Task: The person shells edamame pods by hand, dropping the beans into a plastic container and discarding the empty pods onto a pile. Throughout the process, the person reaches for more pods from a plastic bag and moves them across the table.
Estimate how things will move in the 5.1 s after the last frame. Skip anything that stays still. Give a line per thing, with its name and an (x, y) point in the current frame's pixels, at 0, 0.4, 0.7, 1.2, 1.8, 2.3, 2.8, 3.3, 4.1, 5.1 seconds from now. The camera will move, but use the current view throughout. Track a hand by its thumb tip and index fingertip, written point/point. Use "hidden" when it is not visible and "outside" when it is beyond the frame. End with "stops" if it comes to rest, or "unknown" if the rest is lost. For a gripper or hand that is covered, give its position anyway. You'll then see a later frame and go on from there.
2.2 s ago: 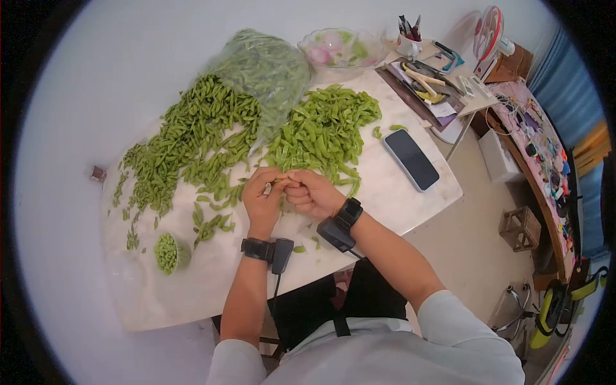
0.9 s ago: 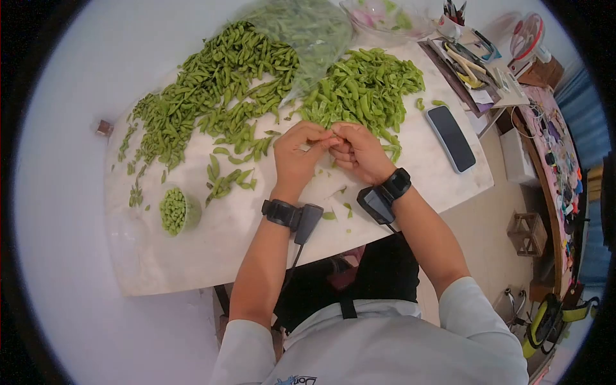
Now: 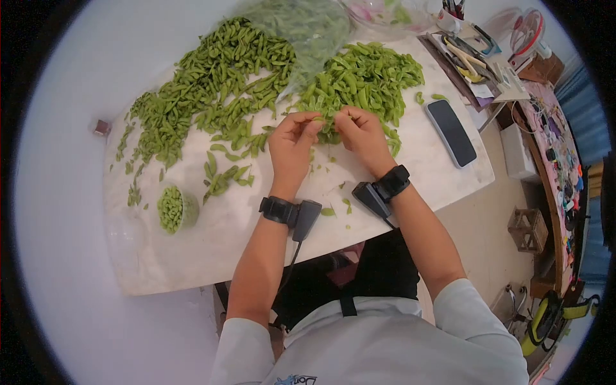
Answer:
green edamame pod: (325, 119) (308, 115) (321, 118) (324, 119) (325, 122) (324, 123) (323, 127) (326, 130) (326, 122) (321, 124)
left hand: (318, 124)/(318, 116) (304, 117)/(308, 110) (318, 122)/(321, 109) (322, 127)/(328, 113) (318, 125)/(329, 114) (319, 127)/(327, 116) (320, 132)/(326, 119) (320, 132)/(325, 123) (317, 127)/(321, 117) (314, 127)/(318, 120)
right hand: (338, 117)/(337, 130) (344, 107)/(337, 102) (331, 118)/(325, 119) (329, 121)/(327, 133) (332, 118)/(329, 133) (331, 120)/(328, 134) (330, 123)/(331, 138) (332, 123)/(333, 139) (325, 127)/(322, 124) (322, 130)/(326, 139)

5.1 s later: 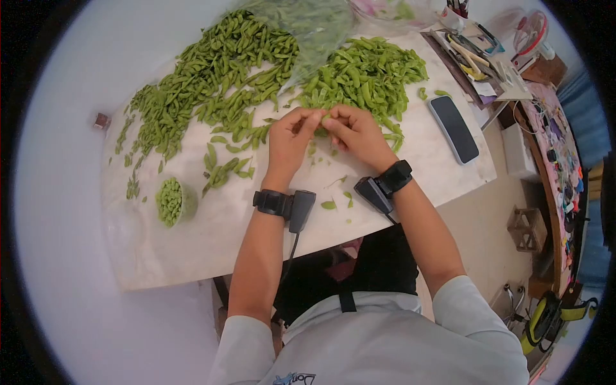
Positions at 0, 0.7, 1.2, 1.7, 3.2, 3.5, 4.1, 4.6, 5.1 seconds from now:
left hand: (317, 119)/(320, 112) (323, 122)/(323, 117) (321, 119)/(323, 116) (319, 125)/(321, 117) (322, 120)/(320, 116) (321, 122)/(322, 115) (318, 117)/(317, 111) (329, 129)/(329, 120) (328, 125)/(327, 118)
right hand: (325, 122)/(329, 131) (327, 124)/(334, 137) (328, 123)/(333, 134) (329, 121)/(333, 134) (333, 119)/(329, 118) (332, 119)/(329, 125) (339, 113)/(335, 117) stops

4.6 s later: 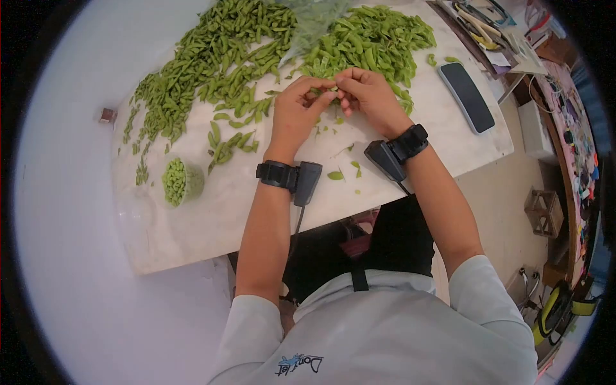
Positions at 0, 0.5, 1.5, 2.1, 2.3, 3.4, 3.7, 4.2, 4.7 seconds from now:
green edamame pod: hidden hidden hidden hidden (288, 35) (319, 79) (326, 80) hidden hidden
left hand: (331, 96)/(330, 87) (329, 91)/(328, 85) (201, 120)/(201, 110) (288, 37)/(279, 38) (293, 37)/(284, 37) (322, 84)/(313, 67) (320, 82)/(317, 74) (325, 82)/(317, 79) (327, 82)/(320, 76)
right hand: (340, 80)/(336, 85) (342, 79)/(338, 82) (353, 74)/(342, 66) (349, 75)/(343, 72) (348, 77)/(343, 73) (333, 79)/(337, 95) (332, 82)/(340, 99) (336, 78)/(349, 96) (336, 79)/(338, 96)

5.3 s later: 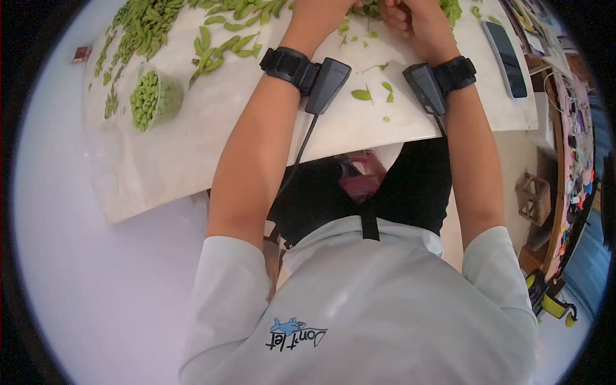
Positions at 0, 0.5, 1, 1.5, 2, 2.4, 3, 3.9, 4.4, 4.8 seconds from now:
right hand: outside/(394, 9) outside/(389, 3) outside outside outside/(386, 0) outside outside outside outside outside

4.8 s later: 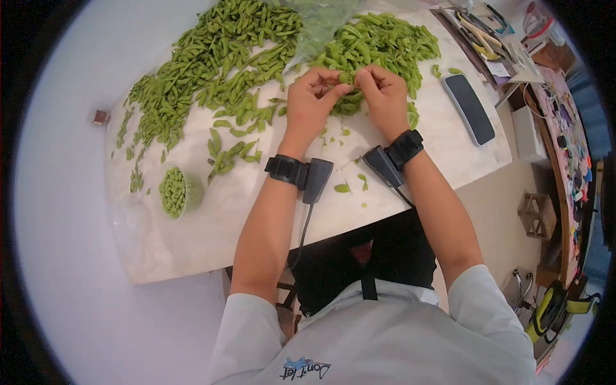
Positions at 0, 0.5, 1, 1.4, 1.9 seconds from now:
green edamame pod: (346, 78) (336, 70) (331, 70) (333, 79) (336, 84)
left hand: (347, 89)/(339, 75) (339, 79)/(333, 64) (332, 77)/(327, 66) (333, 84)/(330, 72) (336, 90)/(333, 75)
right hand: (359, 72)/(358, 84) (382, 66)/(375, 61) (347, 86)/(341, 74) (344, 90)/(339, 79) (345, 91)/(341, 82)

